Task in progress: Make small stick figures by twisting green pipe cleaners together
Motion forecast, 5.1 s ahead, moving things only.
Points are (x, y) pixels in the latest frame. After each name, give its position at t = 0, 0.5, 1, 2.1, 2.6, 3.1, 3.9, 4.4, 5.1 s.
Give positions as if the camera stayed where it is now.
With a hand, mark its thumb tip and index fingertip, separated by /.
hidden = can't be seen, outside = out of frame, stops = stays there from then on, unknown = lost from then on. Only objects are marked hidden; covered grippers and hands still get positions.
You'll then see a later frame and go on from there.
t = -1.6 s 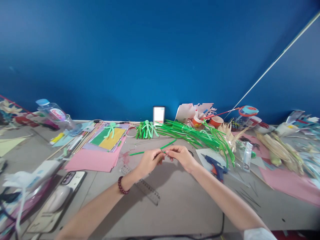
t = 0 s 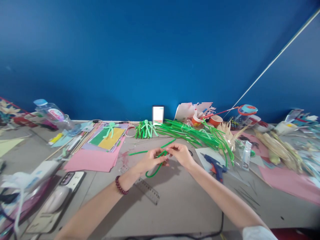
green pipe cleaner: (158, 167) (164, 152) (164, 150) (156, 153) (160, 147) (162, 146) (163, 147) stops
left hand: (169, 156)/(168, 155) (165, 150)/(165, 159) (162, 152)/(161, 156) (163, 152)/(164, 149) (159, 149)/(162, 148) (156, 147)/(160, 146) (156, 150)/(161, 146) (157, 152)/(163, 149) (154, 149)/(160, 143)
right hand: (165, 150)/(167, 151) (169, 144)/(171, 146) (175, 139)/(177, 142) (171, 145)/(171, 148) (174, 142)/(175, 145) stops

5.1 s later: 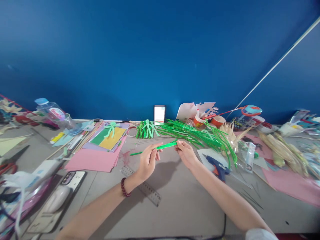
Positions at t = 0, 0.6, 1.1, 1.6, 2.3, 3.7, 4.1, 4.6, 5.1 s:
green pipe cleaner: (166, 146) (168, 146) (172, 147) (166, 144) (162, 147) (165, 154) (162, 158) (163, 154) (163, 154)
green pipe cleaner: (140, 153) (140, 153) (140, 153) (140, 153) (140, 153) (140, 153) (158, 149) (162, 145) (161, 148)
left hand: (156, 150)/(162, 144) (158, 146)/(161, 145) (167, 158)/(166, 157) (156, 150)/(154, 150) (150, 149)/(148, 152) (149, 150)/(148, 146) (152, 155)/(153, 154) (152, 154)/(153, 154) (156, 158)/(156, 160)
right hand: (178, 141)/(178, 144) (179, 138)/(180, 141) (179, 138)/(180, 141) (178, 139)/(179, 144) (174, 145)/(174, 150) (174, 146)/(175, 150) (173, 152)/(172, 153) (171, 152)/(173, 142) (175, 150)/(175, 140)

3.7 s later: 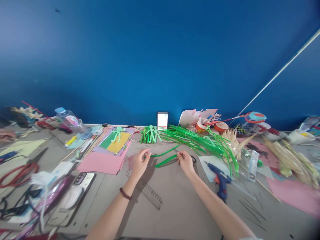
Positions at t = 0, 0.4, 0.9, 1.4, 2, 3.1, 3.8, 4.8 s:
green pipe cleaner: (159, 155) (159, 157) (162, 156) (161, 160) (157, 167) (158, 162) (173, 154) (173, 160)
left hand: (152, 155)/(151, 151) (155, 160)/(156, 159) (155, 159)/(156, 159) (158, 164)/(159, 165) (158, 164)/(160, 166) (152, 157)/(151, 157) (165, 170)/(163, 163) (163, 167)/(161, 168)
right hand: (176, 152)/(177, 156) (175, 157)/(174, 158) (173, 158)/(175, 148) (177, 157)/(176, 147) (179, 155)/(175, 148) (159, 176)/(159, 182) (166, 162)/(166, 163) (166, 164)/(165, 167)

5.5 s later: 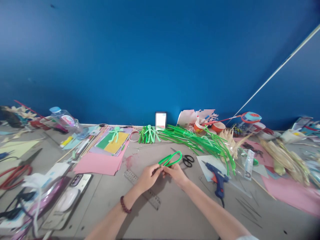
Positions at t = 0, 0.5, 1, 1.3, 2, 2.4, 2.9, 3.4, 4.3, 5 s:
green pipe cleaner: (173, 160) (169, 159) (165, 160) (164, 160) (163, 160) (163, 160) (162, 159) (163, 160) (165, 164) (166, 172)
left hand: (162, 168)/(162, 175) (160, 165)/(156, 174) (155, 162)/(152, 170) (155, 163)/(151, 171) (154, 163)/(150, 171) (153, 163)/(149, 171) (152, 161)/(149, 169) (152, 163)/(150, 171) (159, 166)/(161, 168) (155, 164)/(154, 162)
right hand: (162, 167)/(162, 168) (170, 159)/(169, 159) (173, 156)/(173, 156) (173, 160)/(170, 155) (172, 158)/(169, 155) (172, 157)/(170, 156) (174, 156)/(172, 157) (175, 156)/(172, 157) (169, 163)/(168, 159) (174, 157)/(172, 157)

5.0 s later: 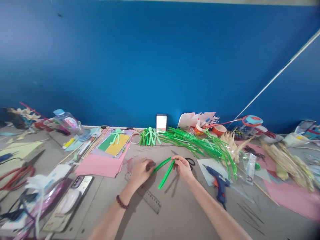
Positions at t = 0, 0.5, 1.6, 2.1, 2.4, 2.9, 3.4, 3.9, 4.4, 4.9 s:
green pipe cleaner: (167, 175) (170, 178) (159, 158) (161, 161) (166, 163) (168, 163) (171, 163) (181, 156) stops
left hand: (155, 167)/(155, 164) (152, 170)/(155, 166) (154, 167)/(153, 167) (152, 166)/(153, 166) (152, 166)/(154, 167) (154, 167)/(157, 167) (160, 171)/(162, 169) (158, 165)/(158, 169) (162, 168)/(162, 171) (162, 165)/(162, 168)
right hand: (174, 160)/(173, 160) (174, 160)/(173, 160) (181, 156)/(181, 156) (178, 159)/(177, 157) (178, 158)/(177, 156) (169, 164)/(170, 160) (166, 165)/(161, 165) (177, 156)/(172, 159) (173, 159)/(169, 160) (173, 157)/(171, 158)

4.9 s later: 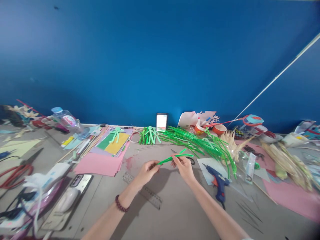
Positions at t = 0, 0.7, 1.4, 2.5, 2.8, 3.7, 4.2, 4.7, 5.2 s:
green pipe cleaner: (166, 161) (151, 170) (154, 165) (155, 163) (150, 166) (156, 177) (153, 155) (155, 157) (155, 153)
green pipe cleaner: (179, 155) (175, 153) (167, 178) (165, 152) (167, 162) (163, 160) (165, 151) (166, 164) (168, 160)
left hand: (162, 164)/(161, 167) (159, 159)/(157, 164) (160, 166)/(161, 170) (161, 163)/(161, 167) (160, 165)/(163, 166) (164, 171)/(160, 170) (157, 164)/(156, 169) (161, 160)/(162, 158) (160, 161)/(159, 166)
right hand: (173, 156)/(171, 157) (166, 161)/(160, 158) (164, 165)/(162, 169) (163, 161)/(164, 165) (163, 161)/(166, 163) (165, 165)/(164, 168) (161, 160)/(164, 163) (167, 160)/(164, 162) (165, 160)/(163, 162)

